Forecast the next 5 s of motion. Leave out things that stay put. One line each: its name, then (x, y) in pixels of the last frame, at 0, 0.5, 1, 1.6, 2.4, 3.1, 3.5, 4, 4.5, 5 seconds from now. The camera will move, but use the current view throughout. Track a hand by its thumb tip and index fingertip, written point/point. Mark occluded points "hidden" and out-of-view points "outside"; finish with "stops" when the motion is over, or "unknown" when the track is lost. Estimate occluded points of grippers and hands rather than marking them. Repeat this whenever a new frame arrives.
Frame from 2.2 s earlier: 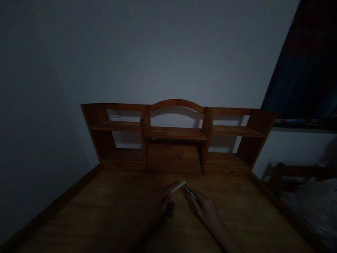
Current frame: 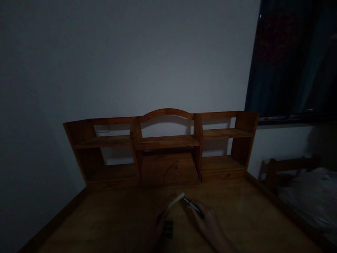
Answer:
black and silver razor handle: (193, 207) (192, 207) (195, 205) (194, 210) (196, 214) (193, 214) (194, 212) (195, 209) (193, 211) (192, 213)
right hand: (193, 208)/(188, 202) (191, 210)/(187, 204) (195, 208)/(190, 205) (194, 201)/(194, 216) (193, 203)/(196, 219) (191, 203)/(196, 220) (191, 202)/(196, 218) (192, 201)/(197, 216) (192, 202)/(196, 218) (191, 203)/(195, 220)

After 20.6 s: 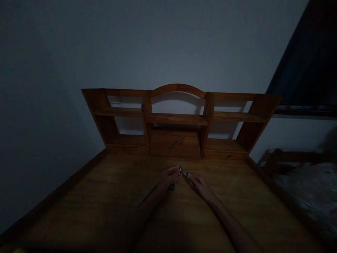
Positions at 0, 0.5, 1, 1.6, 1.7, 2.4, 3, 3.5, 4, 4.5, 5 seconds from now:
dark razor blade cartridge: (180, 171) (183, 173) (185, 175) (184, 175) (184, 175) (183, 176) (183, 176) (183, 176) (183, 177) (184, 178) (185, 180)
left hand: (181, 172)/(181, 169) (183, 175)/(184, 170) (183, 175)/(187, 172) (182, 176)/(185, 172) (182, 176)/(185, 172) (182, 179)/(185, 170) (182, 179)/(184, 172) (182, 179)/(184, 172) (182, 179)/(185, 172) (182, 181)/(186, 174) (184, 183)/(187, 177)
right hand: (190, 175)/(188, 183) (188, 179)/(187, 184) (189, 179)/(185, 183) (188, 179)/(188, 186) (188, 180)/(185, 184) (189, 181)/(190, 191) (188, 182)/(187, 188) (188, 182)/(185, 184) (188, 183)/(187, 189) (188, 183)/(186, 190) (189, 185)/(192, 194)

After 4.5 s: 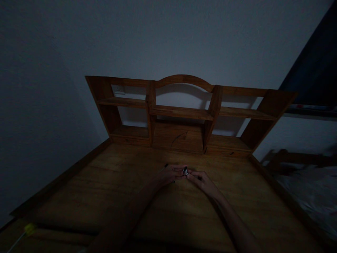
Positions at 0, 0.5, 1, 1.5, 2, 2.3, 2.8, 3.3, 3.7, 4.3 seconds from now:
right hand: (189, 176)/(187, 182) (191, 178)/(193, 187) (191, 175)/(193, 184) (192, 174)/(194, 182) (192, 173)/(196, 182) (191, 173)/(195, 182) (190, 175)/(195, 184) stops

